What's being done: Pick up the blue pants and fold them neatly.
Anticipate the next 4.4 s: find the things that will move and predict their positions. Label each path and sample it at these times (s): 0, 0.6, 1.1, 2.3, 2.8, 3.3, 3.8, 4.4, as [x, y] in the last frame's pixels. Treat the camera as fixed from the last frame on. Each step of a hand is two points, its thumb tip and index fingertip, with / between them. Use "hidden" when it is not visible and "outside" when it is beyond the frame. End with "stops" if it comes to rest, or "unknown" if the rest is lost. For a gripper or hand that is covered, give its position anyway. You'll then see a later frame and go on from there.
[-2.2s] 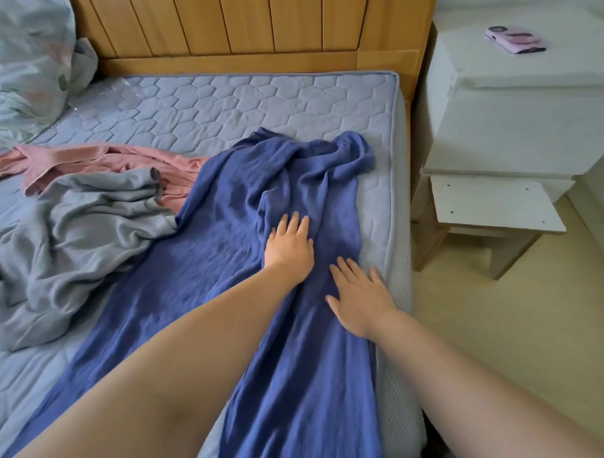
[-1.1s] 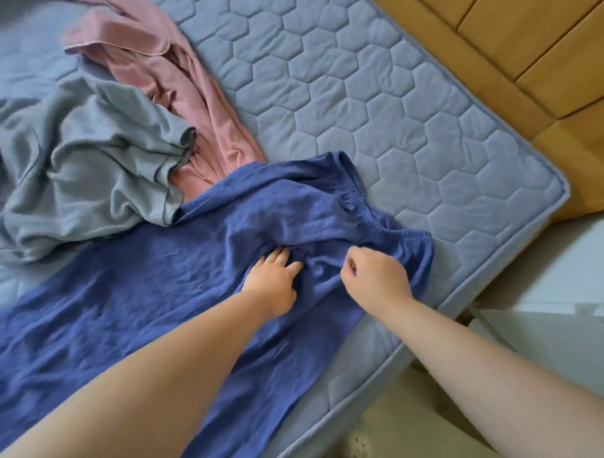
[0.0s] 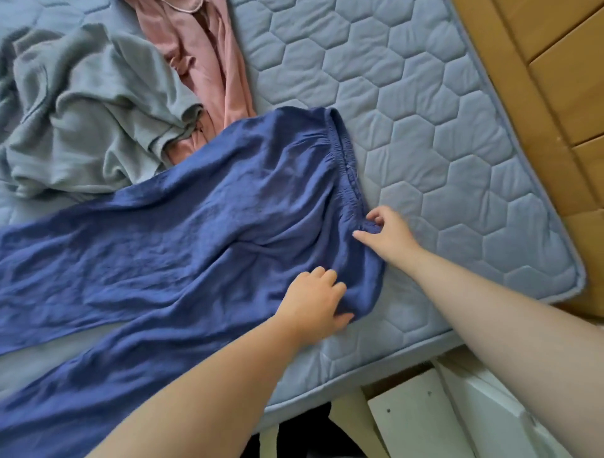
blue pants: [212, 260] [221, 263] [225, 268] [122, 289] [121, 252] [123, 256] [97, 264] [98, 259]
left hand: [346, 311]/[331, 298] [359, 327]/[367, 319] [223, 401]/[237, 410] outside outside outside outside outside
right hand: [352, 235]/[365, 222] [413, 265]/[429, 254] [306, 339]/[315, 348] [165, 306]/[179, 299] [115, 227]/[119, 230] [77, 317]/[86, 297] [70, 329]/[73, 319] [41, 337]/[48, 320]

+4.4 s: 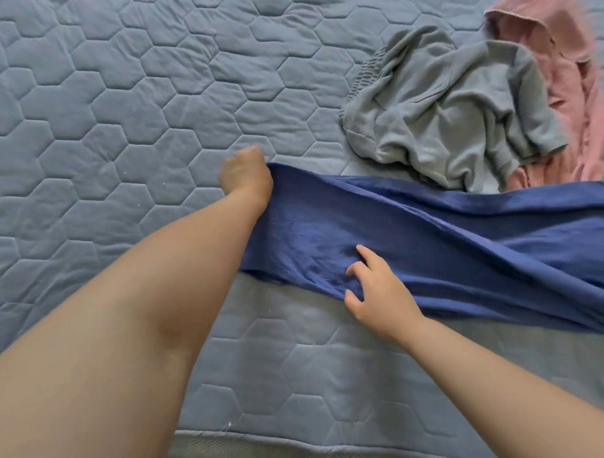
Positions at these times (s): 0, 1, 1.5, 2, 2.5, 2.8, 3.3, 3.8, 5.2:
blue pants: [462, 247] [465, 254] [498, 240] [521, 254] hidden hidden hidden hidden hidden
left hand: [249, 165]/[252, 162] [497, 279]/[500, 284] [585, 225]/[603, 226] [584, 334]/[597, 348] unknown
right hand: [346, 287]/[347, 274] outside outside outside unknown

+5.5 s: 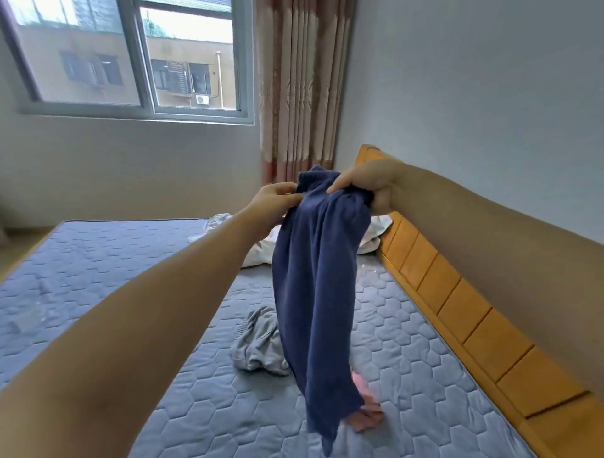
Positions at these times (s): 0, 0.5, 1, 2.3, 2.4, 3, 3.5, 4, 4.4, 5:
blue pants: [319, 297] [258, 298] [348, 403] [317, 430] [314, 432] [312, 429] [315, 438] [319, 435] [310, 429] [318, 436]
left hand: [307, 200]/[311, 196] [263, 223]/[265, 225] [358, 372]/[348, 350] [351, 421]/[340, 424] [353, 426]/[345, 426] [340, 444]/[340, 440] outside outside [257, 456]/[263, 449] outside
right hand: [325, 194]/[319, 197] [297, 231]/[289, 233] [406, 364]/[400, 362] [382, 426]/[384, 417] [381, 427]/[388, 421] [375, 418]/[378, 416] [388, 433]/[395, 414] outside/[291, 441] [302, 445]/[305, 442] [409, 420]/[410, 407]

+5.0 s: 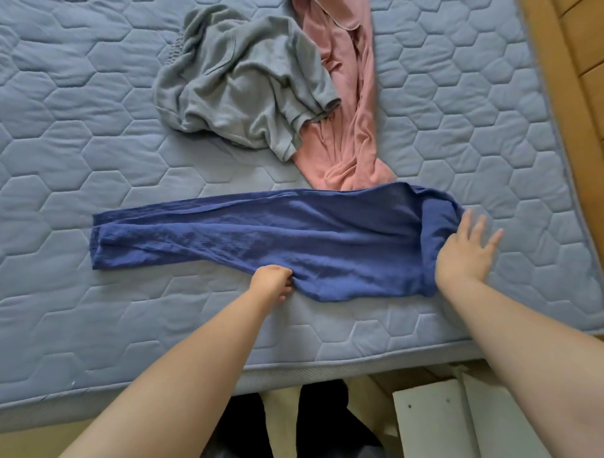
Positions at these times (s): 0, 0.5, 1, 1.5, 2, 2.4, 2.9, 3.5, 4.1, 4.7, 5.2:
blue pants: [302, 241] [305, 236] [325, 240] [313, 246] [304, 248] [283, 244] [273, 250] [295, 248] [295, 244] [296, 245] [305, 246]
left hand: [288, 273]/[292, 275] [300, 277]/[306, 274] [227, 259]/[226, 239] [193, 305]/[191, 307] [123, 285]/[120, 284] [127, 248]/[116, 216] [103, 205]/[97, 201] [102, 267]/[104, 273] [285, 302]/[290, 270] [351, 260]/[360, 230] [360, 281]/[384, 251]
right hand: [455, 246]/[462, 227] [443, 269]/[444, 259] [285, 287]/[285, 245] [296, 278]/[294, 282] [263, 299]/[256, 294] [195, 219]/[196, 202] [201, 184]/[208, 179] [236, 307]/[214, 273] [358, 297]/[348, 283] [456, 205]/[473, 209] [467, 196]/[471, 205]

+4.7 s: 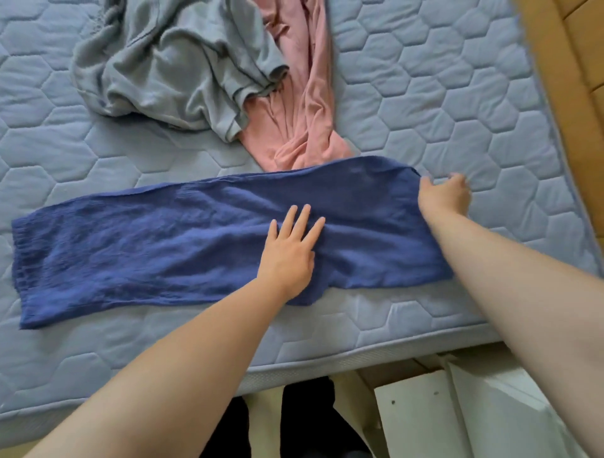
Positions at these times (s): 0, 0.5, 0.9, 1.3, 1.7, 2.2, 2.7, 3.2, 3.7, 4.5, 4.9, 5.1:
blue pants: [250, 236] [259, 236] [259, 239] [230, 238] [217, 240] [210, 244] [214, 243] [208, 242] [203, 242] [154, 245] [171, 249] [165, 250]
left hand: [310, 248]/[318, 214] [325, 271]/[350, 236] [336, 252]/[346, 221] [307, 214]/[317, 217] [296, 225]/[292, 227] [260, 251]/[260, 232] [263, 256]/[255, 260] [260, 258]/[247, 264] [248, 265]/[233, 254] [175, 241]/[201, 239] [178, 260]/[159, 240] [208, 272]/[201, 236]
right hand: [426, 178]/[447, 181] [439, 167]/[445, 177] [420, 218]/[423, 219] [348, 208]/[364, 199] [356, 238]/[366, 233] [320, 208]/[315, 188] [261, 219]/[274, 210] [270, 198]/[267, 197] [278, 184]/[291, 165] [188, 239]/[195, 236] [235, 239]/[249, 246] [230, 243]/[232, 245]

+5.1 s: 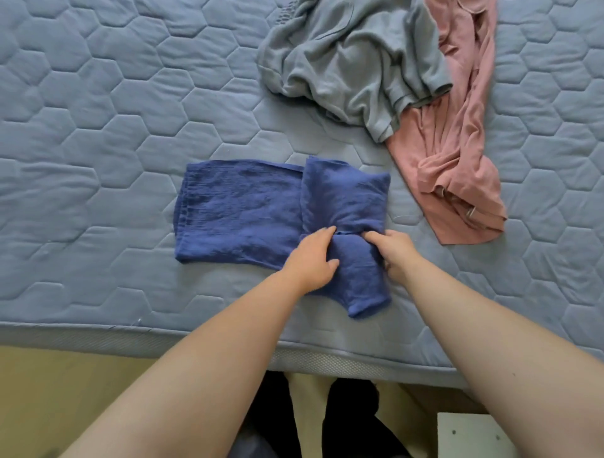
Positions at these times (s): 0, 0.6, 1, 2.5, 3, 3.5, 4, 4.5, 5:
blue pants: [297, 225] [225, 212] [228, 221] [304, 90] [311, 247] [304, 254] [307, 249] [309, 208] [306, 208]
left hand: [334, 256]/[331, 221] [180, 202]/[214, 207] [202, 215]/[198, 226] [269, 146]/[270, 142] [289, 300]/[295, 293] [275, 239]/[268, 205] [264, 300]/[285, 276] [262, 193]/[259, 210] [249, 192]/[248, 205]
right hand: [358, 234]/[359, 236] [204, 212]/[218, 199] [259, 223]/[274, 224] [362, 150]/[362, 147] [349, 298]/[339, 293] [346, 296]/[337, 293] [355, 294]/[344, 288] [350, 200]/[357, 205] [335, 199]/[335, 216]

